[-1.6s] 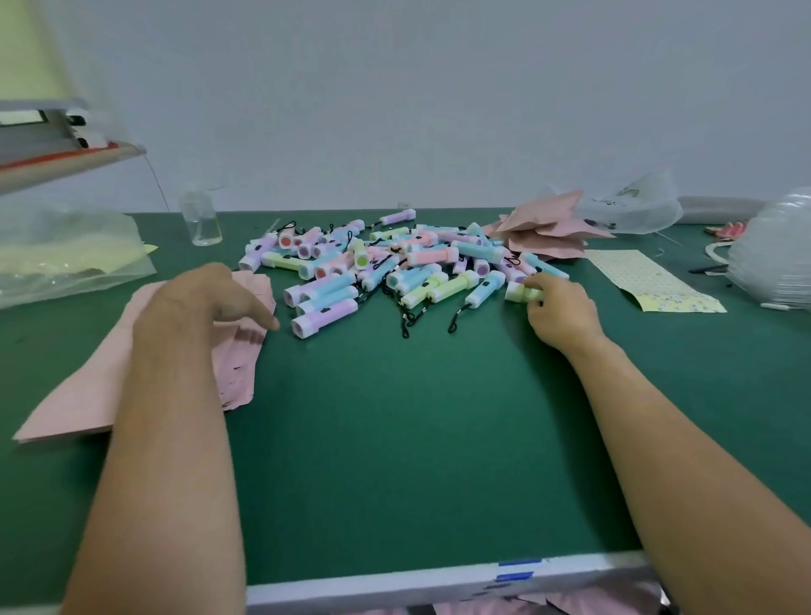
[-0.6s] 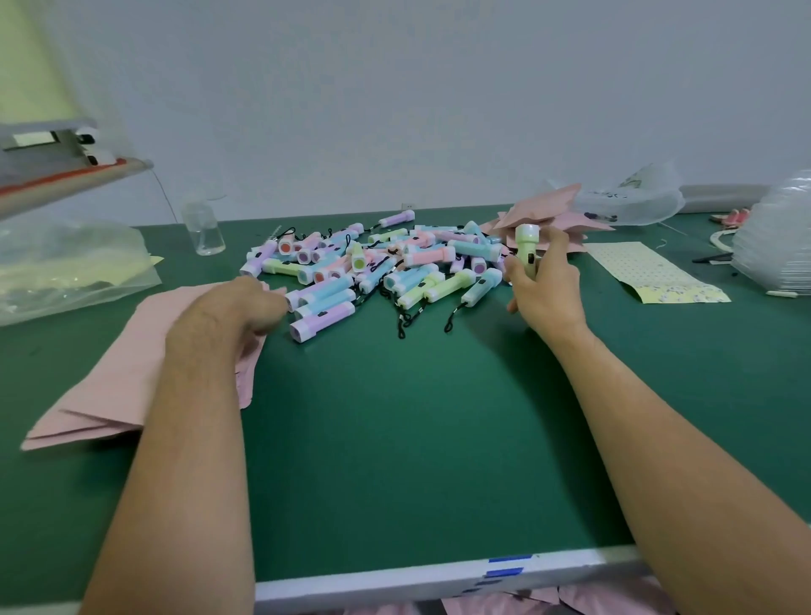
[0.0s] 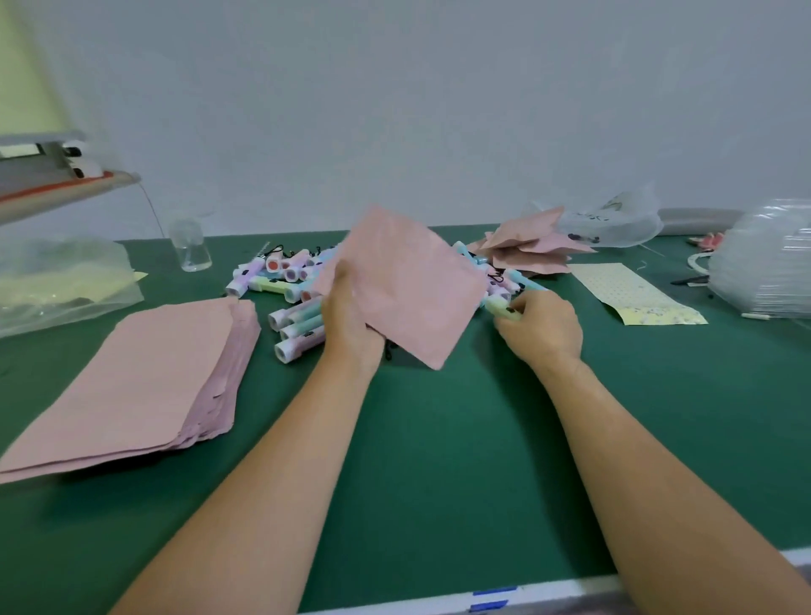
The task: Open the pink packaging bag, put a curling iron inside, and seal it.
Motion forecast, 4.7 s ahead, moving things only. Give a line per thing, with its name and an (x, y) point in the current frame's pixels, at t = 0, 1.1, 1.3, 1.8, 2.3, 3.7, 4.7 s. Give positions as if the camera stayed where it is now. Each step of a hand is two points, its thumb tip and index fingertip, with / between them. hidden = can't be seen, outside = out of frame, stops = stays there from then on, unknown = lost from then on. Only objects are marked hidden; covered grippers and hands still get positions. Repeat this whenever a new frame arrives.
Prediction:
pink zip pouch: (403, 284) (460, 290) (465, 291) (477, 247) (422, 239) (456, 247) (448, 250)
light green mini curling iron with black strap: (502, 308) hidden hidden (543, 340) stops
left hand: (353, 258)/(370, 259) (386, 283)/(394, 275) (398, 289)/(398, 279) (419, 298)/(421, 279) (440, 301)/(420, 296) (429, 287)/(423, 309) (423, 282)/(412, 295)
right hand: (505, 312)/(511, 320) (494, 273)/(505, 265) (499, 273)/(533, 260) (407, 284)/(428, 293) (436, 275)/(433, 301) (442, 284)/(447, 291) (443, 279)/(462, 282)

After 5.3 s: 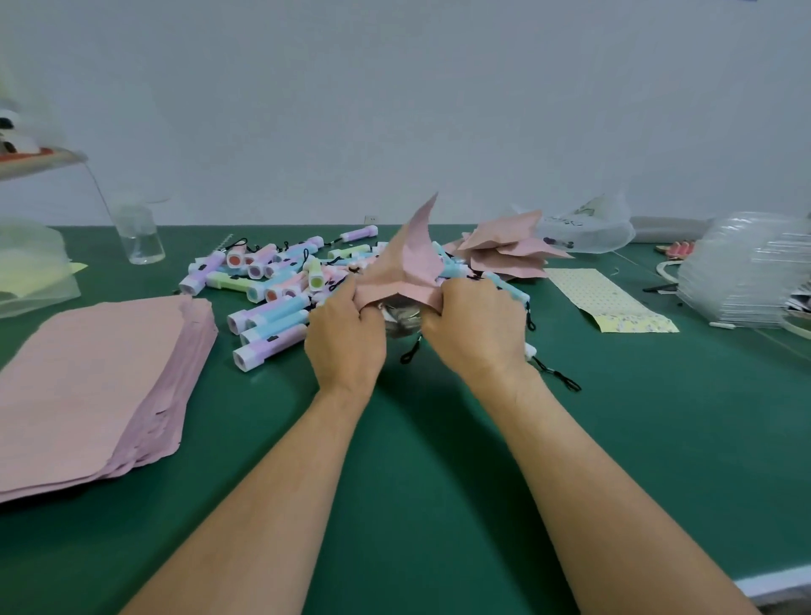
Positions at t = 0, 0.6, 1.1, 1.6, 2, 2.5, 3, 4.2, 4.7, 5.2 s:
pink zip pouch: (404, 264) (411, 249) (432, 221) (379, 281) (382, 272) (412, 275) (398, 262) (411, 257) stops
left hand: (355, 308)/(366, 296) (385, 303)/(405, 299) (430, 281)/(426, 263) (348, 246)/(426, 254) (346, 276)/(391, 271) (346, 268)/(306, 276) (401, 309)/(397, 264) (369, 309)/(341, 232) (393, 310)/(348, 254) (398, 307)/(369, 266)
right hand: (438, 298)/(451, 313) (429, 278)/(442, 272) (447, 272)/(460, 256) (447, 298)/(433, 296) (449, 289)/(447, 268) (467, 285)/(472, 300) (432, 293)/(449, 308) (466, 288)/(478, 308) (443, 295)/(463, 314) (439, 314)/(447, 319)

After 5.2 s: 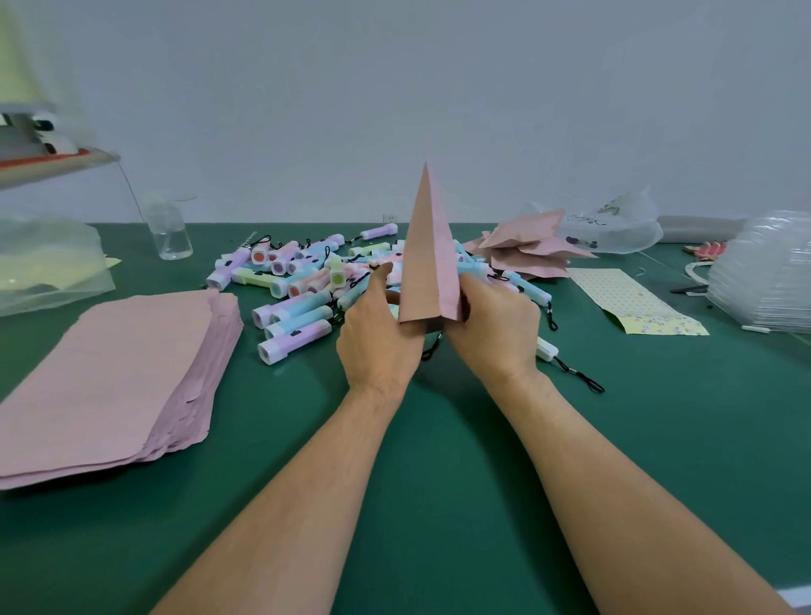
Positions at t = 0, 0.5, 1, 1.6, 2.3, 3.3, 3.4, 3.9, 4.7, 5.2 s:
pink zip pouch: (428, 256) (429, 254) (430, 253) (450, 227) (389, 286) (362, 278) (363, 278) (366, 278) (349, 278) (346, 279)
light green mini curling iron with black strap: (545, 349) (545, 349) (545, 349) (545, 349) (545, 349) (492, 279) (493, 260) (504, 295) (461, 296) (464, 283)
left hand: (419, 304)/(390, 263) (403, 311)/(415, 293) (407, 307)/(418, 285) (473, 306)/(423, 258) (387, 254)/(415, 275) (330, 257)/(374, 268) (335, 258)/(376, 269) (330, 261)/(376, 268) (318, 263)/(358, 268) (313, 265)/(356, 269)
right hand: (460, 312)/(468, 317) (460, 295)/(471, 302) (457, 299)/(462, 309) (473, 297)/(491, 309) (450, 321)/(437, 302) (500, 278)/(510, 288) (498, 256)/(498, 257) (508, 241)/(499, 264) (468, 251)/(442, 262) (467, 252)/(457, 228)

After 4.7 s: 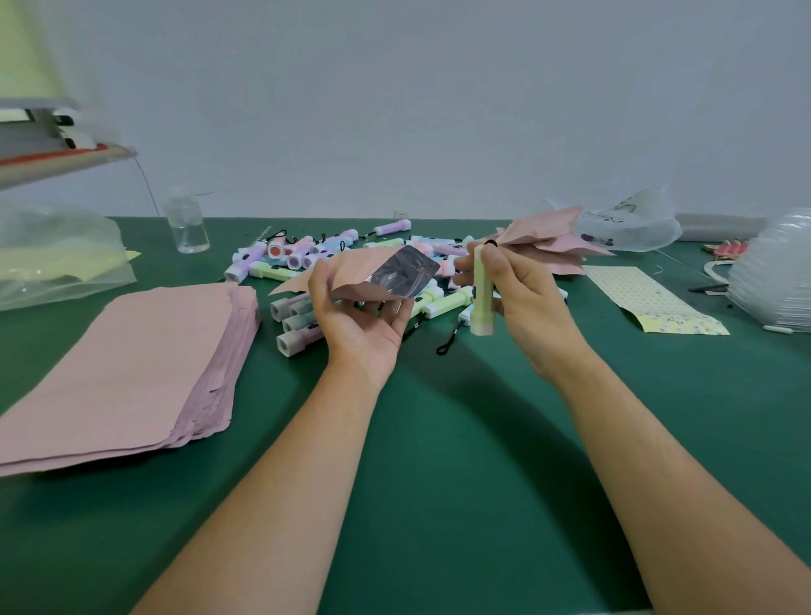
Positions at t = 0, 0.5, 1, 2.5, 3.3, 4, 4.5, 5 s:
pink zip pouch: (367, 273) (364, 274) (364, 274) (362, 275) (361, 274) (404, 277) (434, 280) (415, 282)
light green mini curling iron with black strap: (483, 290) (486, 278) (489, 273) (500, 275) (477, 254) (472, 287) hidden hidden
left hand: (337, 257)/(375, 263) (333, 259)/(373, 264) (331, 258)/(373, 263) (332, 261)/(372, 263) (330, 259)/(372, 261) (380, 260)/(421, 278) (423, 267)/(460, 264) (400, 281)/(439, 269)
right hand: (488, 247)/(461, 258) (487, 247)/(477, 224) (500, 240)/(499, 242) (495, 245)/(488, 246) (478, 254)/(487, 216) (456, 290)/(485, 267) (458, 292)/(488, 258) (446, 291)/(470, 255)

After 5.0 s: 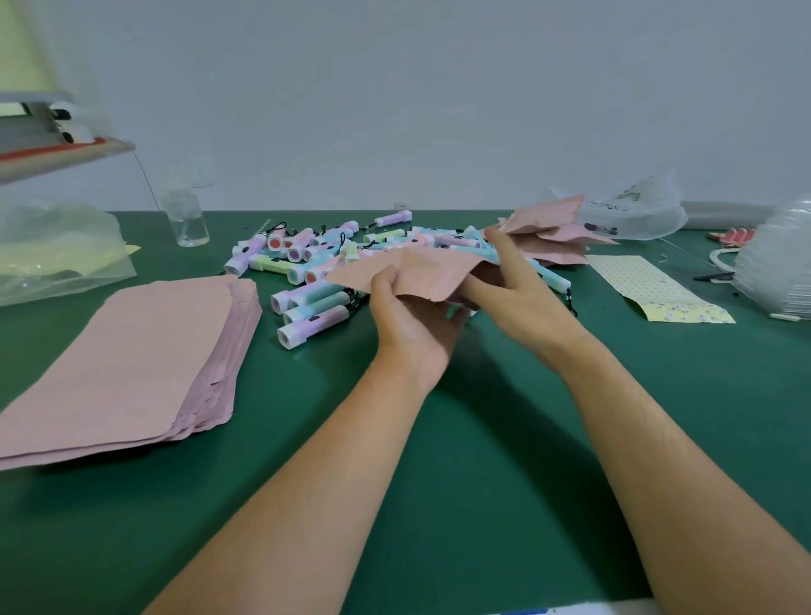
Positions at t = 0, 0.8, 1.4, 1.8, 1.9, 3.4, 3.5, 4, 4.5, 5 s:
pink zip pouch: (416, 271) (423, 254) (473, 211) (469, 227) (471, 231) (454, 386) (452, 386) (452, 388) (474, 371) (475, 378)
left hand: (400, 271)/(440, 259) (372, 237)/(415, 255) (450, 291)/(434, 285) (456, 314)/(440, 297) (456, 308)/(441, 293) (450, 300)/(447, 291) (455, 304)/(444, 289) (459, 300)/(441, 272) (449, 302)/(437, 272) (453, 308)/(444, 287)
right hand: (447, 281)/(471, 244) (492, 258)/(485, 243) (559, 215)/(547, 245) (558, 222)/(552, 253) (559, 225)/(554, 254) (473, 307)/(480, 319) (466, 310)/(473, 320) (464, 304)/(470, 316) (603, 276)/(589, 291) (669, 315)/(694, 318)

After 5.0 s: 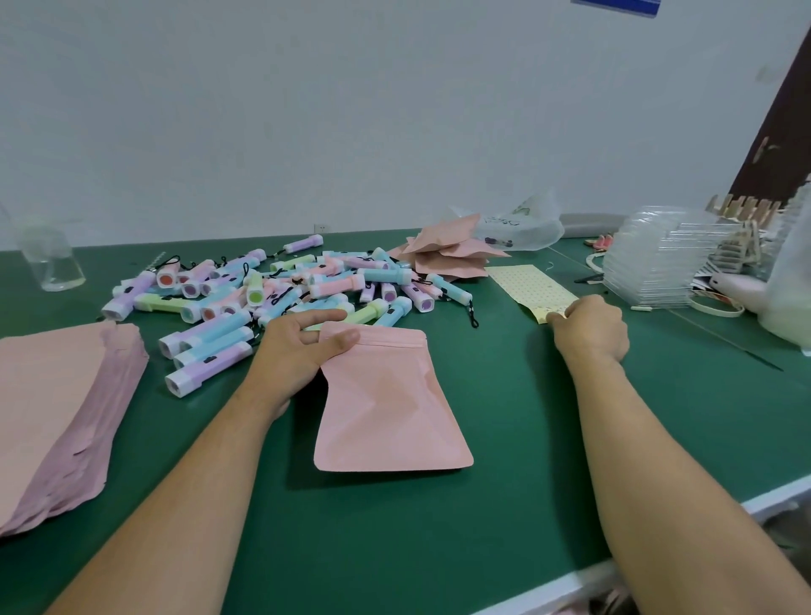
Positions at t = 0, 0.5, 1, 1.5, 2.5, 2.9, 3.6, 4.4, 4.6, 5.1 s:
pink zip pouch: (387, 399) (387, 406) (386, 407) (378, 375) (354, 332) (350, 330) (349, 329) (360, 326) (354, 317) (338, 258)
left hand: (358, 333)/(348, 313) (362, 339)/(351, 316) (363, 337)/(352, 315) (333, 305)/(325, 299) (361, 332)/(344, 312) (355, 329)/(338, 310) (359, 328)/(337, 309) (371, 344)/(357, 319) (358, 324)/(348, 310) (293, 287)/(297, 284)
right hand: (555, 318)/(574, 318) (560, 318)/(571, 318) (570, 305)/(577, 312) (423, 293)/(409, 297) (368, 312)/(369, 328) (377, 309)/(373, 323) (371, 316)/(371, 329) (356, 307)/(399, 274) (365, 295)/(398, 277) (386, 302)/(385, 311)

